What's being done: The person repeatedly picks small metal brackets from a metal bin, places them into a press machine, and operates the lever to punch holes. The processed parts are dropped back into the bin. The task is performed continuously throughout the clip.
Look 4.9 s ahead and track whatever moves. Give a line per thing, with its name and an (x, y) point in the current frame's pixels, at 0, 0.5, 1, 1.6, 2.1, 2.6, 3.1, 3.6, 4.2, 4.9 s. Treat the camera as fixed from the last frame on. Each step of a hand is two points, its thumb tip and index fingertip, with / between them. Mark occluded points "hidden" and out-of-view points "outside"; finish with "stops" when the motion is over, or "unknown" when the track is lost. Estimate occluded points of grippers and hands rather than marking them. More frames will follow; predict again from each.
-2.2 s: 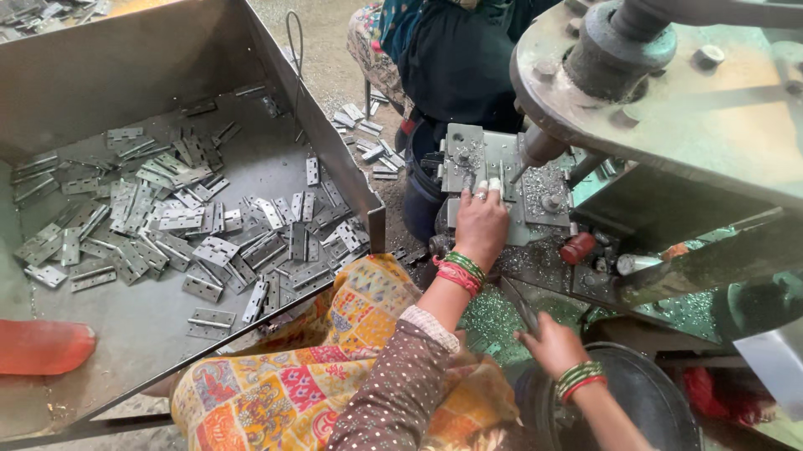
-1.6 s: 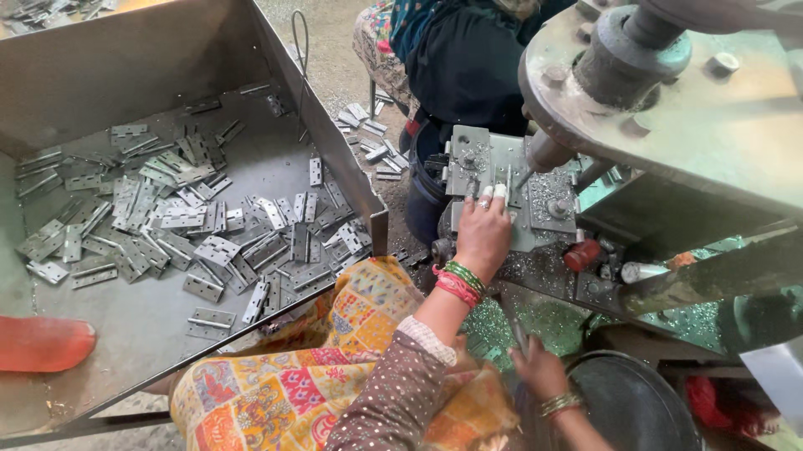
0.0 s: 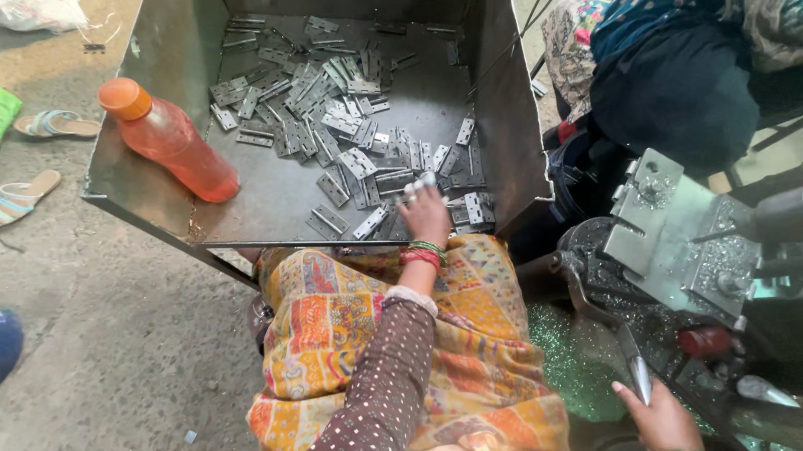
metal press lever: (625, 338) (631, 354) (625, 353) (626, 351) (628, 360) (599, 366) (591, 364) (591, 362) (648, 361) (635, 361)
small steel hinge bracket: hidden (433, 196) (665, 251) (664, 251) (669, 292) (673, 251) (673, 234) (685, 221) (688, 314) (655, 280)
left hand: (437, 198)/(427, 183) (426, 204)/(424, 190) (648, 255)/(662, 234) (651, 245)/(659, 235) (655, 314)/(660, 287) (660, 279)/(666, 259) (664, 258)/(664, 242) (666, 256)/(666, 242) (672, 323)/(678, 312) (654, 306)/(661, 273)
right hand: (617, 388)/(637, 384) (619, 394)/(639, 408) (612, 390)/(636, 405) (613, 385)/(636, 402) (612, 390)/(639, 405) (588, 392)/(602, 403) (580, 388)/(599, 393) (582, 388)/(594, 401) (653, 372)/(690, 367) (643, 381)/(665, 376)

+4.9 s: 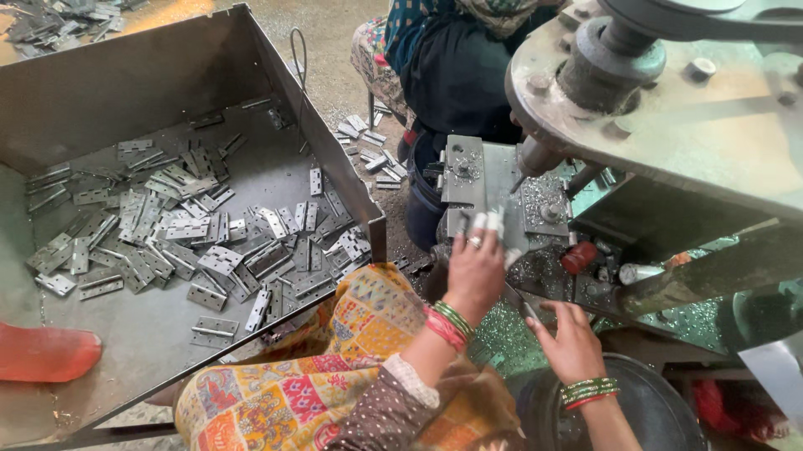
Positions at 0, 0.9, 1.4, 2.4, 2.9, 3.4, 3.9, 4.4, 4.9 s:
metal press lever: (518, 302) (509, 318) (515, 313) (518, 304) (527, 285) (532, 289) (523, 297) stops
small steel hinge bracket: (493, 231) (497, 199) (499, 181) (487, 161) hidden hidden hidden hidden hidden
small steel hinge bracket: hidden hidden hidden hidden hidden (327, 206) (329, 206) (487, 209) (497, 200)
left hand: (502, 253)/(495, 223) (499, 222)/(494, 200) (502, 204)/(498, 192) (494, 199)/(490, 189) (346, 212)/(330, 201) (335, 215)/(336, 206) (330, 233)/(324, 217) (502, 232)/(478, 194) (500, 223)/(497, 204)
right hand: (529, 317)/(545, 302) (510, 345)/(529, 335) (515, 343)/(534, 337) (520, 341)/(547, 341) (534, 329)/(555, 322) (543, 336)/(561, 326) (528, 334)/(548, 329) (518, 332)/(545, 331) (518, 333)/(544, 329)

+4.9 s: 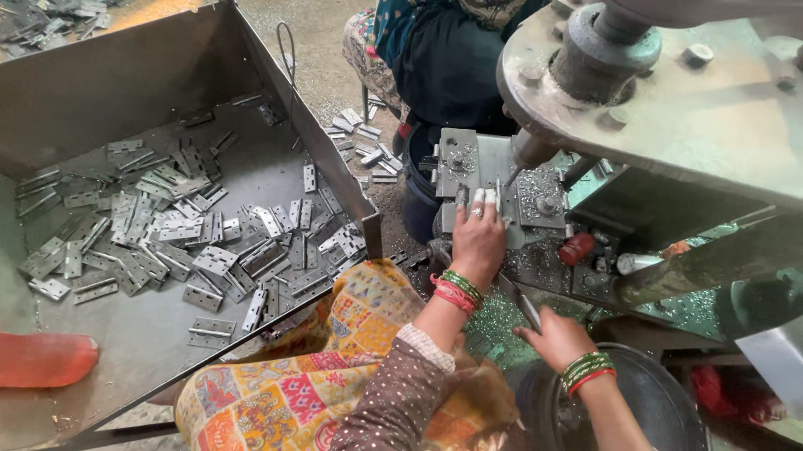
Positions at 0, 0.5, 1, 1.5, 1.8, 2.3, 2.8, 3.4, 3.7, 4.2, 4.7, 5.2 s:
metal press lever: (517, 298) (518, 298) (522, 304) (517, 303) (510, 320) (523, 304) (519, 301) (513, 312) (519, 303) (513, 305) stops
small steel hinge bracket: (494, 199) (496, 201) (496, 191) (496, 180) (495, 170) (514, 242) (502, 212) (501, 199) (498, 201) (496, 193) (496, 184) (492, 167)
left hand: (497, 222)/(495, 203) (497, 227)/(496, 211) (499, 217)/(496, 207) (495, 206)/(494, 196) (493, 202)/(493, 199) (508, 254)/(510, 240) (502, 228)/(494, 201) (503, 221)/(499, 208) (501, 223)/(495, 206) (500, 215)/(494, 200) (498, 216)/(494, 204) (494, 214)/(493, 210)
right hand: (517, 333)/(543, 328) (519, 336)/(543, 332) (522, 341)/(543, 336) (519, 344)/(544, 340) (502, 347)/(520, 344) (517, 331)/(542, 328) (517, 333)/(541, 329) (513, 340)/(534, 337) (517, 332)/(541, 330) (515, 336)/(537, 334) (511, 342)/(533, 339) (508, 338)/(528, 335)

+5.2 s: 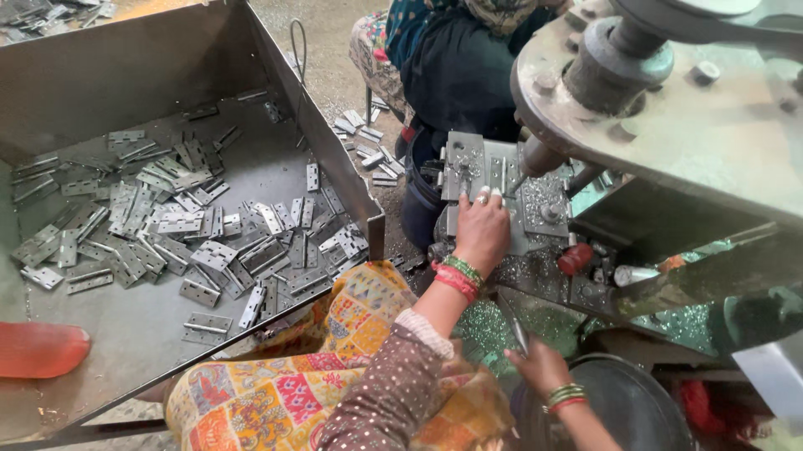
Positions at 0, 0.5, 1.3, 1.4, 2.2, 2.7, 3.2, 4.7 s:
metal press lever: (512, 321) (521, 302) (530, 299) (527, 297) (528, 309) (525, 305) (526, 306) (532, 307)
small steel hinge bracket: hidden hidden (262, 252) (263, 244) (452, 196) (494, 220) (493, 219) (515, 217)
left hand: (500, 223)/(499, 219) (434, 220)/(426, 205) (265, 258)/(267, 245) (263, 257)/(263, 242) (433, 214)/(431, 192) (483, 223)/(488, 212) (500, 217)/(499, 207) (517, 243)/(512, 230)
right hand: (508, 348)/(528, 346) (525, 340)/(544, 340) (535, 341)/(551, 336) (533, 342)/(552, 342) (530, 342)/(554, 344) (527, 342)/(552, 346) (528, 341)/(553, 341) (529, 339)/(557, 340)

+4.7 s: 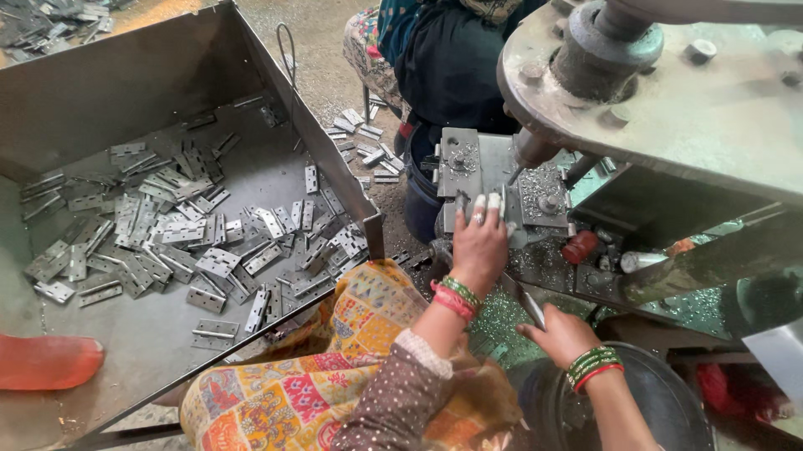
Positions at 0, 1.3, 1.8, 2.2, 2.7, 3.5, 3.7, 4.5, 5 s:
metal press lever: (522, 296) (510, 318) (522, 303) (515, 295) (520, 301) (513, 319) (513, 314) (513, 316) (520, 304)
small steel hinge bracket: (498, 207) (494, 169) (511, 247) (504, 203) (499, 215) (494, 198) (494, 196) (493, 171) (472, 158)
left hand: (501, 233)/(496, 220) (493, 204)/(492, 194) (506, 260)/(504, 240) (505, 224)/(507, 217) (508, 241)/(500, 224) (493, 225)/(494, 212) (494, 222)/(493, 212) (492, 202)/(491, 196) (487, 193)/(483, 177)
right hand: (521, 328)/(549, 327) (511, 344)/(528, 342) (520, 331)/(544, 324) (519, 332)/(542, 325) (521, 334)/(544, 331) (512, 340)/(528, 336) (514, 340)/(530, 336) (513, 342)/(531, 339) (525, 335)/(542, 329)

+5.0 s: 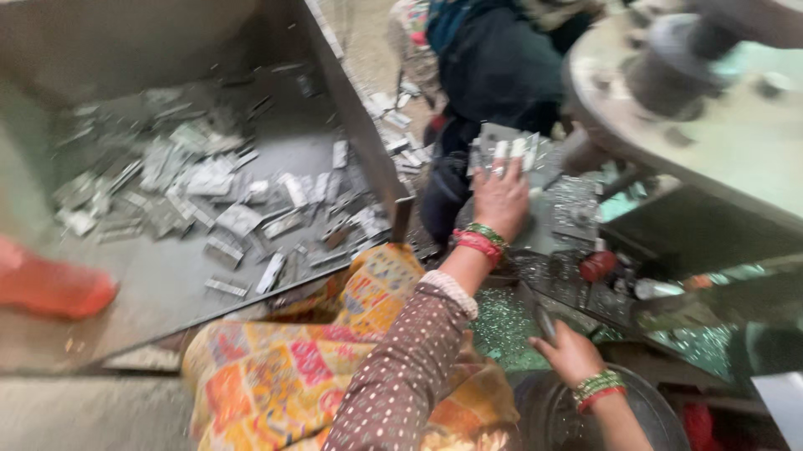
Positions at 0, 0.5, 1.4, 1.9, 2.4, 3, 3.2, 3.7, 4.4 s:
metal press lever: (534, 308) (538, 294) (534, 291) (530, 294) (534, 298) (533, 304) (529, 315) (518, 323) (530, 317)
small steel hinge bracket: hidden hidden (325, 218) (379, 191) (511, 216) (532, 201) (535, 197) (529, 201) (534, 190)
left hand: (527, 191)/(526, 175) (347, 210)/(331, 197) (335, 232)/(334, 225) (378, 206)/(364, 197) (516, 236)/(502, 199) (528, 229)/(528, 211) (530, 227)/(528, 208) stops
right hand: (535, 339)/(553, 336) (540, 337)/(557, 337) (536, 331)/(555, 333) (532, 333)/(554, 338) (532, 338)/(558, 340) (529, 340)/(552, 337) (520, 346)/(539, 341) (511, 348)/(527, 346) (527, 348)/(548, 345)

